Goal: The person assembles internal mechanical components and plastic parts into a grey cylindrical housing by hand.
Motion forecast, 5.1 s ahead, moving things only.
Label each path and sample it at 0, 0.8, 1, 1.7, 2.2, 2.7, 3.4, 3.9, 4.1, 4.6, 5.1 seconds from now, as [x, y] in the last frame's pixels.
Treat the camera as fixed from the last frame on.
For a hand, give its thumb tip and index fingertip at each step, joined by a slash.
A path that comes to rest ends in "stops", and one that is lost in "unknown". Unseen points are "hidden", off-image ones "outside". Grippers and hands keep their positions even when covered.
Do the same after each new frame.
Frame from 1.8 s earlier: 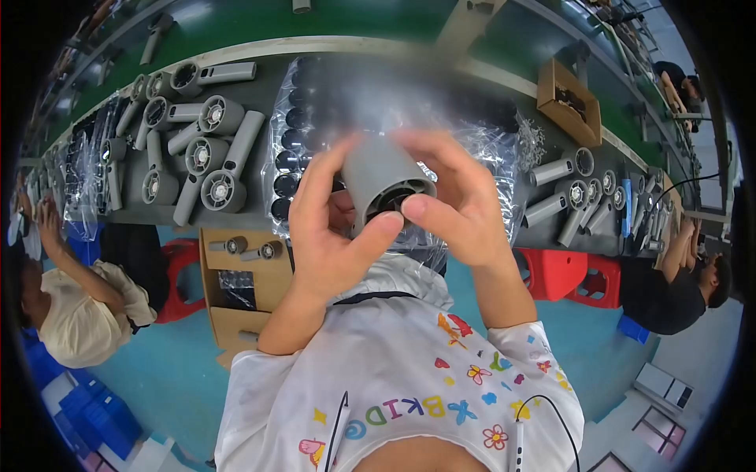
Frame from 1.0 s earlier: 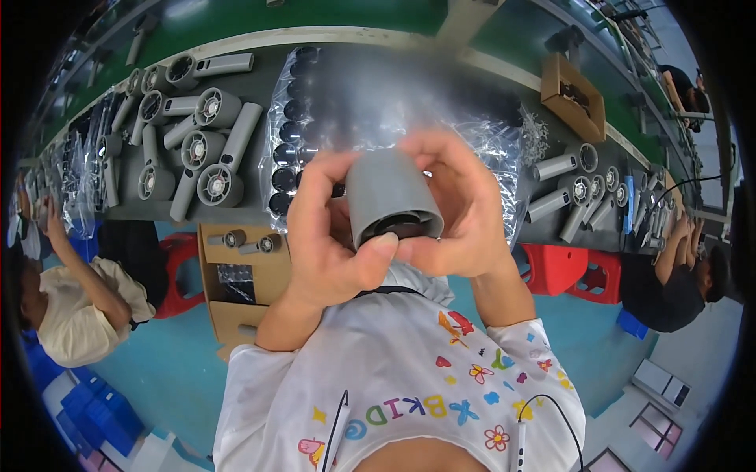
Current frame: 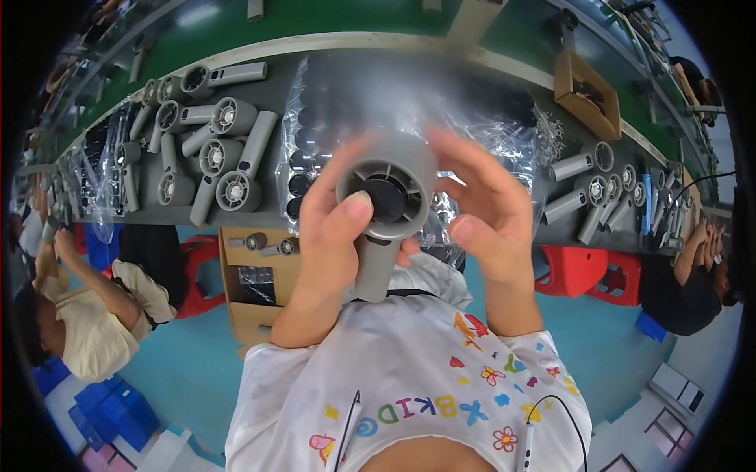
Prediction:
grey handheld fan housing: [383, 215] [313, 117] [287, 26] [296, 3] stops
grey handheld fan housing: hidden outside outside outside [376, 24] [340, 123] [396, 173] [397, 164] [392, 167] [395, 170] [385, 183]
round black cap: [383, 199] [340, 64] outside outside outside outside outside outside outside hidden hidden
left hand: [361, 190]/[389, 140] [326, 69]/[339, 88] outside/[310, 2] outside outside [337, 149]/[356, 117] [399, 201]/[402, 172] [411, 204]/[378, 156] [403, 205]/[369, 154] [406, 214]/[369, 163] [393, 214]/[361, 171]
right hand: [441, 227]/[437, 130] [564, 144]/[560, 122] [575, 132]/[575, 122] [559, 120]/[557, 111] [551, 114]/[555, 108] [568, 116]/[572, 118] [540, 126]/[532, 119] [424, 165]/[425, 151] [417, 168]/[419, 154] [425, 178]/[421, 163] [416, 208]/[396, 175]

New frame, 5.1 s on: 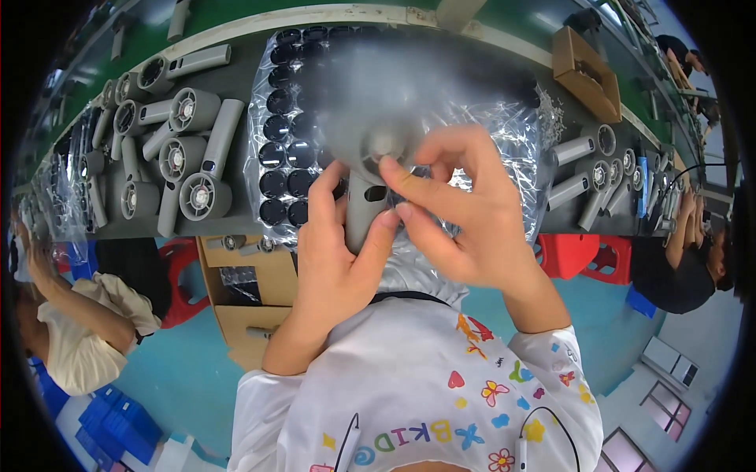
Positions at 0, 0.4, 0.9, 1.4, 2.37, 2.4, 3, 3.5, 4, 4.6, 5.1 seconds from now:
grey handheld fan housing: [373, 177] [328, 185] [294, 167] [330, 178] [369, 185] [369, 185] [363, 178] [397, 200] [396, 203] stops
round black cap: hidden hidden hidden [428, 138] [404, 144] [402, 145] [389, 164] [416, 230] [409, 235] [411, 236] [421, 218]
left hand: [385, 213]/[343, 163] [361, 209]/[331, 168] [320, 181]/[299, 152] [347, 184]/[306, 134] [387, 199]/[344, 137] [387, 199]/[343, 137] [389, 205]/[340, 139] [410, 246]/[368, 162] [411, 253]/[365, 162] [407, 243]/[354, 166] [421, 261]/[370, 155]
right hand: [413, 208]/[390, 170] [397, 200]/[364, 160] [372, 163]/[374, 154] [455, 115]/[410, 109] [411, 167]/[401, 136] [410, 169]/[399, 140] [420, 198]/[393, 173] [416, 233]/[400, 145] [416, 254]/[397, 150] [408, 254]/[394, 150] [423, 218]/[398, 132]

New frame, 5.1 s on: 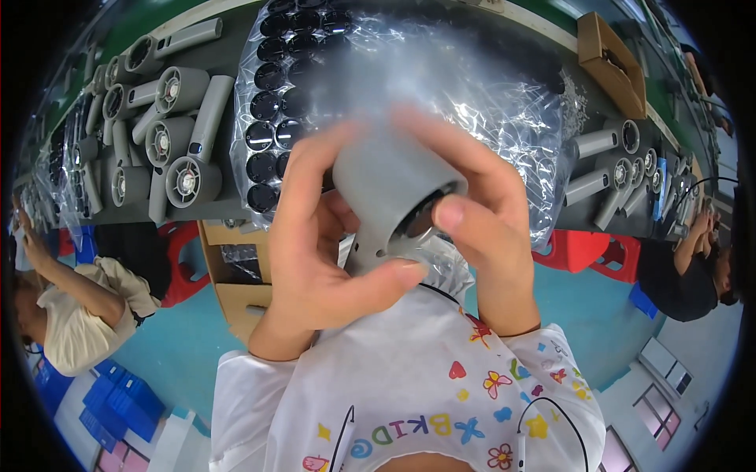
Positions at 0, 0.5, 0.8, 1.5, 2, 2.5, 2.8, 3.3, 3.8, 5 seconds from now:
grey handheld fan housing: [392, 195] [387, 208] [393, 206] outside outside outside stops
grey handheld fan housing: hidden hidden hidden outside outside outside hidden [415, 113] [394, 125] [325, 129]
round black cap: [425, 219] [430, 237] [450, 237] outside outside outside stops
left hand: [422, 268]/[367, 134] [427, 312]/[381, 141] [442, 323]/[366, 105] outside outside outside unknown
right hand: [428, 217]/[403, 108] [392, 274]/[390, 139] [415, 291]/[414, 122] [607, 110]/[603, 97] [566, 108]/[572, 102] [609, 115]/[611, 112] [641, 130]/[643, 120] [500, 120]/[505, 70] [467, 139]/[436, 79] [551, 33]/[540, 30]

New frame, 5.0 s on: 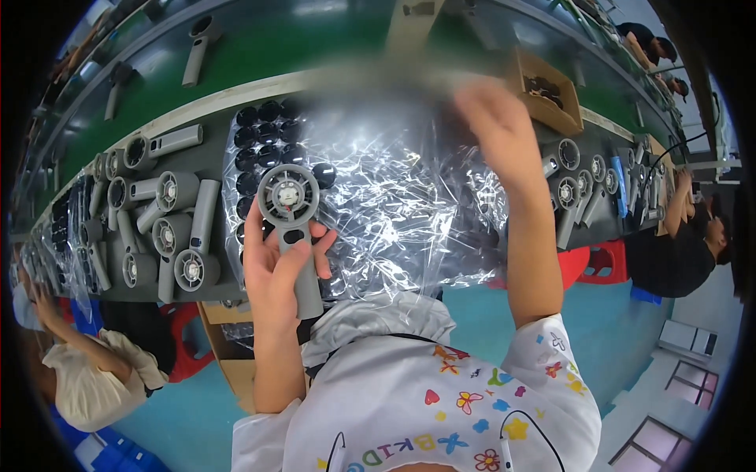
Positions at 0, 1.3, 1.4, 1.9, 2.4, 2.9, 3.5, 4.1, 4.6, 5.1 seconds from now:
grey handheld fan housing: [293, 227] [349, 226] [348, 227] [339, 226] [354, 233] [355, 245] [364, 246] [298, 214] [249, 40] [223, 44]
round black cap: hidden [367, 179] [349, 185] [350, 200] [368, 252] [365, 276] [374, 277] [293, 228] [254, 11] [238, 16]
left hand: [303, 243]/[272, 190] [363, 227]/[322, 178] [361, 226]/[321, 178] [358, 230]/[320, 177] [362, 266]/[325, 193] [362, 283]/[323, 207] [372, 293]/[333, 213] [299, 237]/[290, 167] [271, 28]/[259, 33] outside
right hand: [460, 96]/[454, 95] [380, 191]/[360, 162] [379, 193]/[358, 169] [390, 222]/[349, 203] [382, 254]/[371, 162] [373, 276]/[349, 202] [382, 302]/[355, 206] [425, 243]/[422, 156] [517, 130]/[519, 127] [537, 131]/[538, 128]

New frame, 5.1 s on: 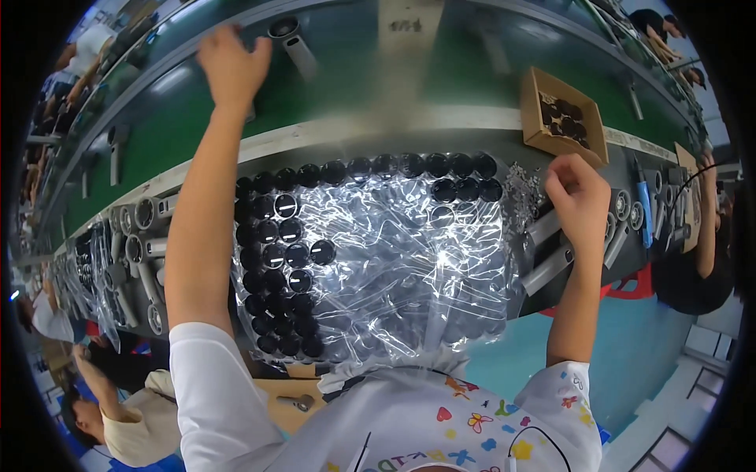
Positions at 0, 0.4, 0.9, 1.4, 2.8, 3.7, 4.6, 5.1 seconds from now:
grey handheld fan housing: [293, 47] [274, 43] [283, 360] [279, 361] [303, 327] [309, 354] [325, 353] [321, 351]
round black cap: hidden hidden hidden hidden hidden [460, 213] [355, 279] [358, 283]
tiny grey plastic clip: hidden hidden [460, 257] [305, 333] hidden hidden hidden hidden
left hand: [266, 38]/[237, 25] [290, 53]/[293, 57] [312, 355]/[297, 278] [319, 349]/[287, 287] [316, 318]/[312, 271] [318, 334]/[314, 284] [350, 320]/[349, 277] [349, 321]/[345, 276]
right hand: [553, 173]/[555, 169] [547, 201]/[551, 194] [473, 264]/[473, 253] [322, 330]/[308, 328] [451, 199]/[451, 184] [487, 190]/[438, 194] [368, 292]/[345, 266] [372, 300]/[347, 273]

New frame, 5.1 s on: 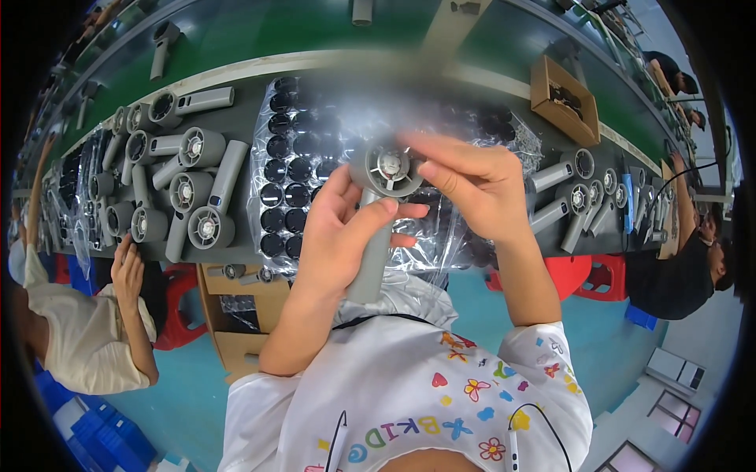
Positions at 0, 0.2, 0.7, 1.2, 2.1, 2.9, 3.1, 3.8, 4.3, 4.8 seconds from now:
grey handheld fan housing: [383, 195] [383, 194] [381, 195] [377, 194] [401, 220] [397, 221] [399, 221] [398, 232] [336, 37] [340, 8]
round black cap: [413, 155] [418, 149] [402, 161] [396, 172] [408, 246] [406, 251] [409, 257] [402, 269] [347, 13] outside
left hand: [393, 197]/[388, 163] [395, 196]/[392, 162] [394, 199]/[391, 164] [396, 202]/[384, 162] [406, 255]/[386, 195] [406, 263]/[381, 195] [408, 264]/[381, 184] [407, 274]/[373, 193] [363, 46]/[348, 38] outside
right hand: [422, 175]/[406, 142] [424, 164]/[410, 133] [421, 176]/[406, 151] [422, 193]/[398, 168] [416, 254]/[402, 176] [416, 269]/[401, 170] [414, 268]/[395, 171] [410, 279]/[402, 191] [558, 140]/[556, 134] [552, 142]/[553, 138]

